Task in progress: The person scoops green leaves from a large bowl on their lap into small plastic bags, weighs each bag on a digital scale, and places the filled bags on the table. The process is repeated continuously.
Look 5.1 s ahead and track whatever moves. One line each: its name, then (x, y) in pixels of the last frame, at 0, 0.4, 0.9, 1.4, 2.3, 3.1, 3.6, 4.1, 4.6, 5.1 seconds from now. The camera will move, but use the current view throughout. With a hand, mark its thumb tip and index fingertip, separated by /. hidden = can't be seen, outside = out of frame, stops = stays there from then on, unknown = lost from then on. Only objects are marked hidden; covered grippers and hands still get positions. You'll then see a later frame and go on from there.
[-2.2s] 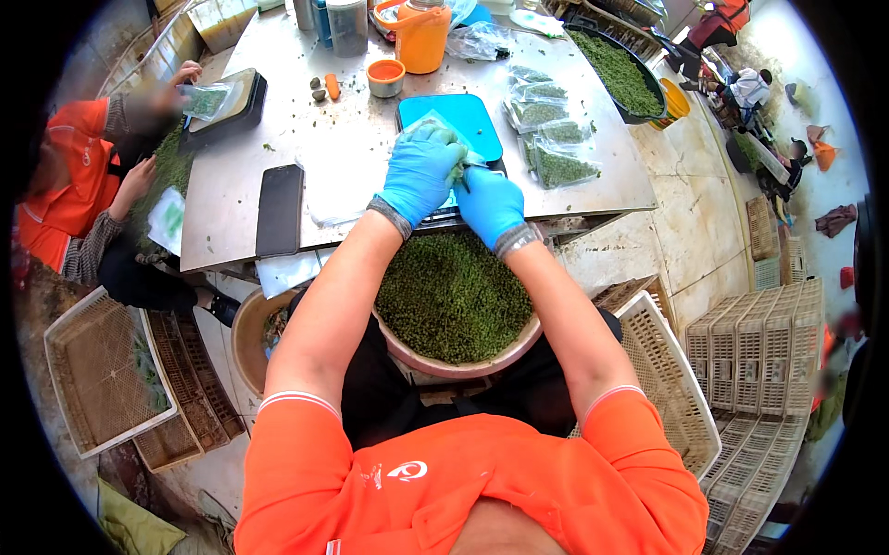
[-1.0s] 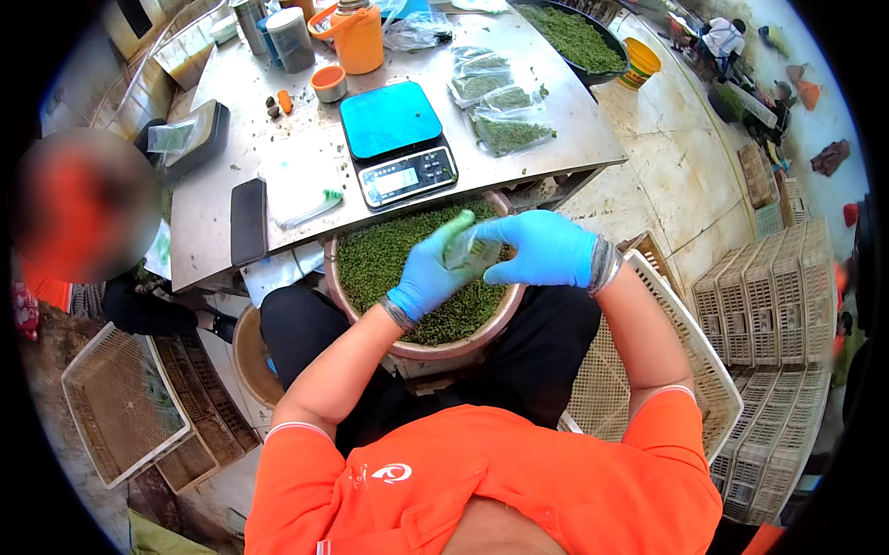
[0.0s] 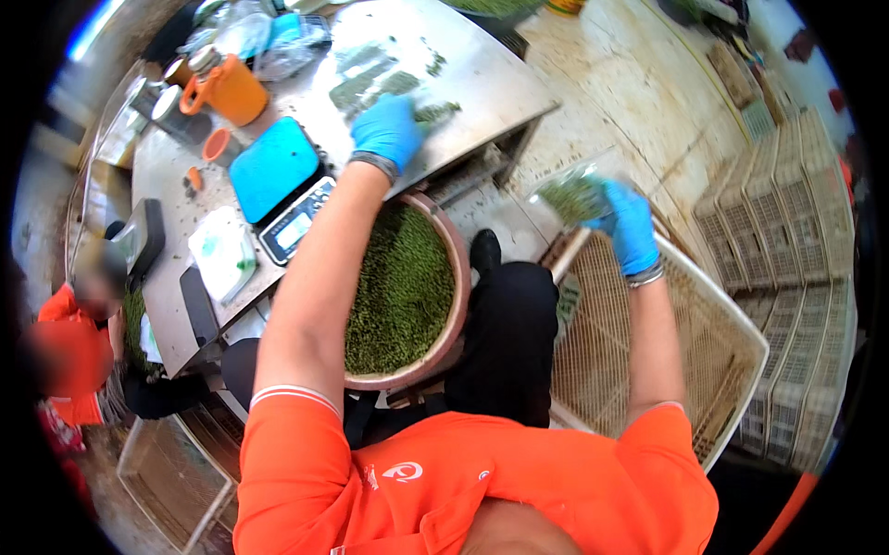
small clear plastic bag of greens: (572, 197) (628, 259) hidden hidden hidden hidden hidden hidden hidden hidden
small clear plastic bag of greens: (428, 115) (231, 169) (269, 199) (284, 193) (279, 184) (264, 193) (264, 193) (261, 191) (330, 299) (346, 293)
left hand: (431, 119)/(410, 107) (231, 175)/(239, 164) (223, 202)/(214, 183) (268, 211)/(256, 178) (275, 202)/(275, 172) (338, 297)/(336, 304) (334, 294)/(329, 303) (349, 296)/(339, 282) (360, 315)/(357, 276) (378, 294)/(365, 251)
right hand: (606, 182)/(586, 178) (635, 254)/(636, 247) (576, 259)/(597, 231) (413, 316)/(413, 314) (326, 238)/(335, 232) (342, 294)/(353, 289) (351, 234)/(367, 229) (290, 211)/(279, 185) (339, 313)/(338, 297) (366, 329)/(344, 300)

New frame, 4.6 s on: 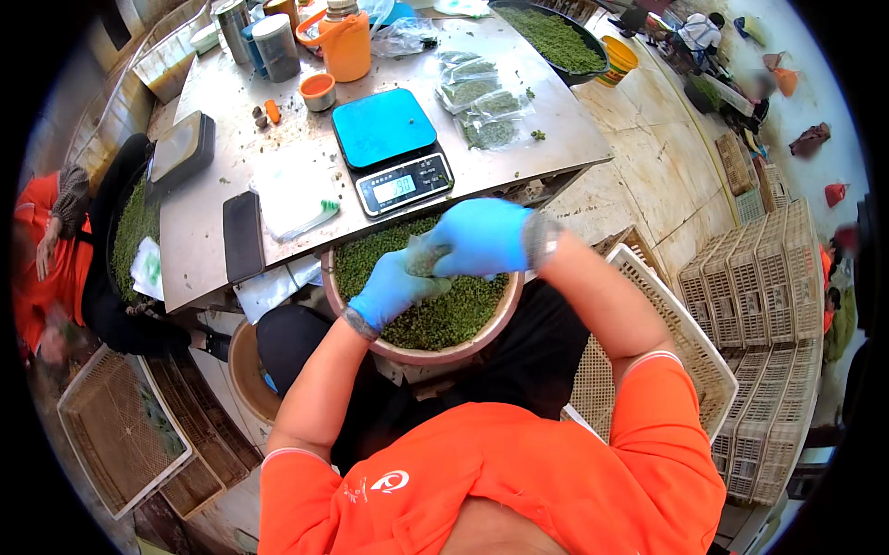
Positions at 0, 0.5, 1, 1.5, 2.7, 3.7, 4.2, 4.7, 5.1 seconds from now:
small clear plastic bag of greens: (425, 258) (444, 256) (451, 221) (517, 171) (622, 231) hidden hidden hidden hidden
small clear plastic bag of greens: (458, 58) (458, 58) (458, 58) (458, 58) (458, 58) (388, 141) (399, 134) (389, 135) (389, 135)
left hand: (438, 283)/(438, 249) (461, 268)/(456, 227) (457, 241)/(456, 215) (499, 174)/(504, 164) (325, 143)/(337, 111) (366, 157)/(372, 110) (378, 149)/(397, 107) (385, 173)/(403, 128) (433, 265)/(427, 255)
right hand: (442, 269)/(434, 258) (459, 292)/(438, 262) (465, 228)/(463, 216) (526, 169)/(517, 155) (636, 233)/(630, 224) (576, 233)/(578, 211) (414, 182)/(408, 146) (449, 256)/(456, 249) (433, 247)/(438, 238)

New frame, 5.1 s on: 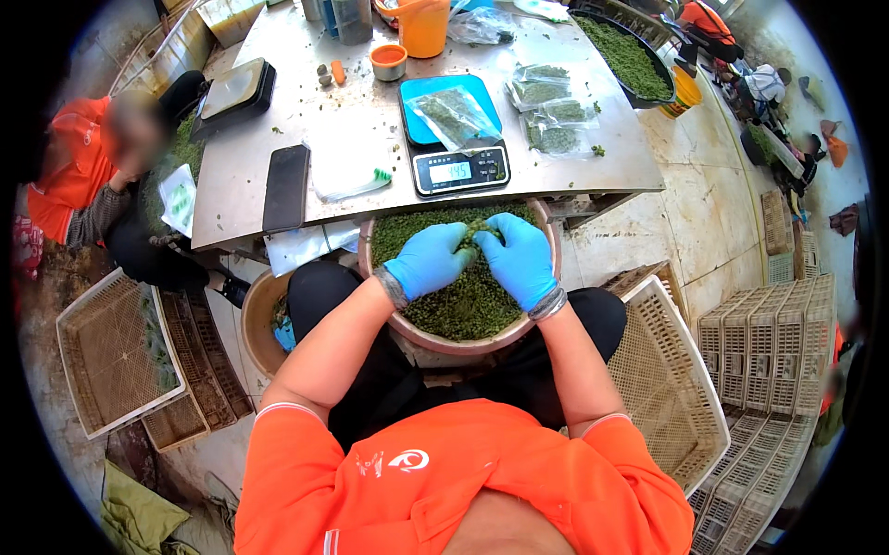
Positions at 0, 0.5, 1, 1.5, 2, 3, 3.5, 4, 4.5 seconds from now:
small clear plastic bag of greens: (453, 118) (453, 118) (453, 118) (453, 118) (453, 118) (453, 118) (453, 118) (448, 117) (487, 212)
left hand: (472, 256)/(467, 244) (464, 248)/(450, 249) (461, 245)/(449, 245) (465, 250)/(457, 264) (461, 244)/(448, 253) (464, 265)/(468, 249) (457, 251)/(445, 247) (473, 236)/(458, 227) (497, 250)/(493, 229)
right hand: (476, 237)/(482, 230) (505, 214)/(509, 216) (479, 205)/(475, 173) (472, 251)/(479, 250) (496, 179)/(498, 174) (472, 268)/(481, 267) (477, 232)/(485, 234) (479, 126)/(478, 111) (500, 169)/(493, 158)

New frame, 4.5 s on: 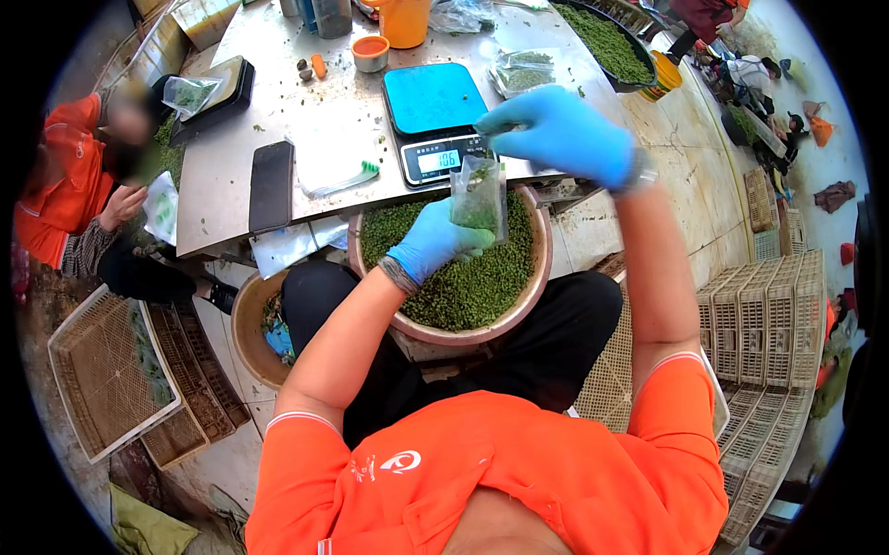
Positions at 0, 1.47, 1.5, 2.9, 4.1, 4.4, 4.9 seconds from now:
small clear plastic bag of greens: (478, 198) (515, 184) (515, 173) (548, 183) (589, 303) hidden hidden
small clear plastic bag of greens: (526, 60) (526, 60) (526, 60) (526, 60) (526, 60) (526, 60) (425, 122)
left hand: (489, 237)/(484, 216) (508, 205)/(516, 172) (508, 197)/(518, 166) (527, 81)/(515, 55) (324, 129)/(328, 112) (346, 105)/(345, 82) (405, 132)/(417, 97)
right hand: (491, 154)/(482, 143) (515, 194)/(509, 177) (517, 193)/(513, 174) (561, 182)/(539, 171) (601, 293)/(598, 293) (623, 266)/(636, 254) (480, 289)/(481, 287)

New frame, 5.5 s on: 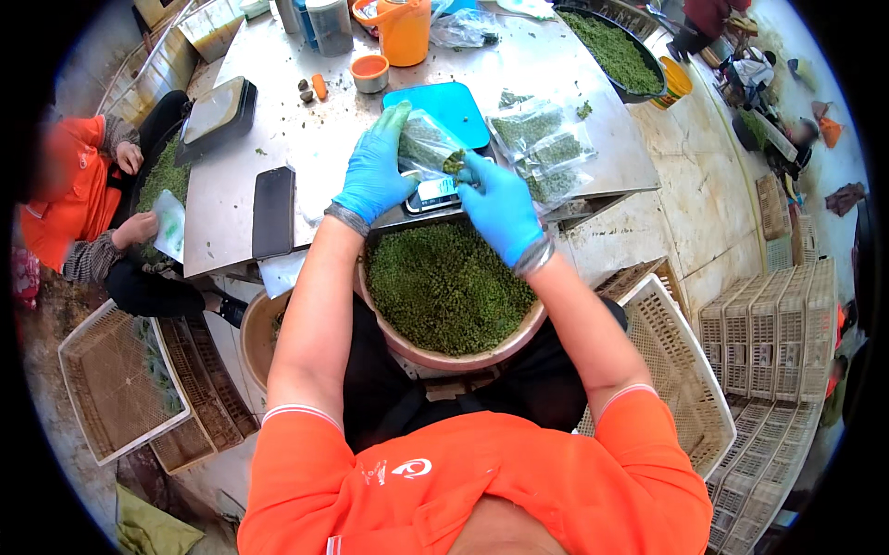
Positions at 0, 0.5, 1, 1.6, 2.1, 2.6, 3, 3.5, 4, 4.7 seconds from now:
small clear plastic bag of greens: (429, 146) (429, 145) (421, 147) (419, 146) (476, 231) (476, 247) (469, 219) (490, 251) (468, 247) (490, 244)
left hand: (415, 169)/(412, 107) (397, 159)/(404, 107) (429, 237)/(448, 215) (450, 238)/(451, 208) (484, 264)/(484, 234) (495, 250)/(482, 210) (480, 244)/(469, 210) (499, 272)/(495, 231) (483, 255)/(476, 204) (495, 261)/(485, 218)
right hand: (459, 188)/(461, 164) (462, 204)/(457, 178) (476, 299)/(485, 297) (466, 162)/(456, 133) (489, 199)/(482, 185) (482, 261)/(485, 248) (507, 215)/(512, 199) (508, 216)/(506, 207) (498, 256)/(493, 222) (512, 273)/(499, 255)

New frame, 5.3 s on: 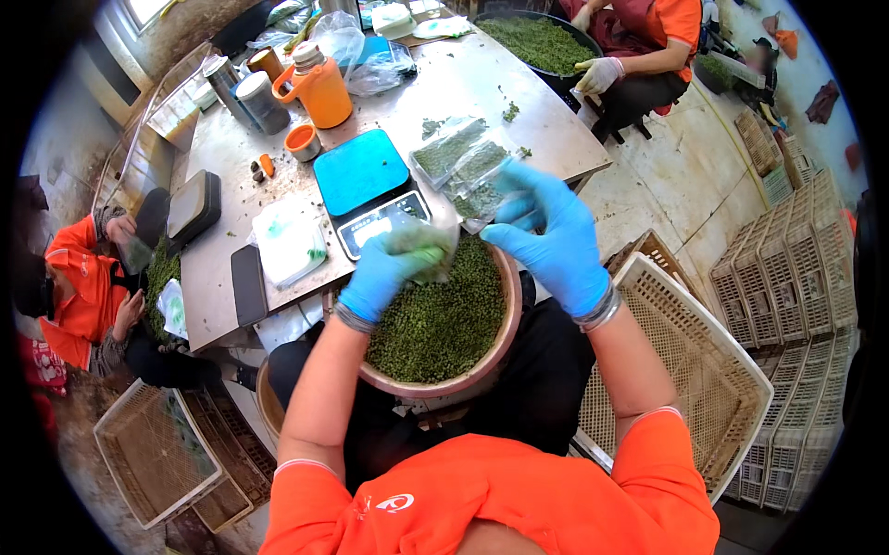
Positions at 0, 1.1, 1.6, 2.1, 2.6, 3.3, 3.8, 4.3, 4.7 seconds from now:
small clear plastic bag of greens: (432, 239) (625, 310) (618, 313) hidden hidden hidden hidden hidden hidden
left hand: (451, 265)/(455, 248) (278, 187)/(282, 168) (295, 184)/(297, 169) (331, 211)/(321, 180) (356, 199)/(349, 164) (372, 206)/(374, 174) (424, 330)/(434, 298) (411, 304)/(407, 299) (413, 300)/(410, 296)
right hand: (477, 238)/(481, 205) (638, 299)/(637, 298) (621, 294)/(629, 290) (465, 339)/(466, 333) (465, 332)/(462, 327) (420, 249)/(421, 233) (469, 315)/(475, 312) (424, 307)/(437, 304) (398, 200)/(404, 191)

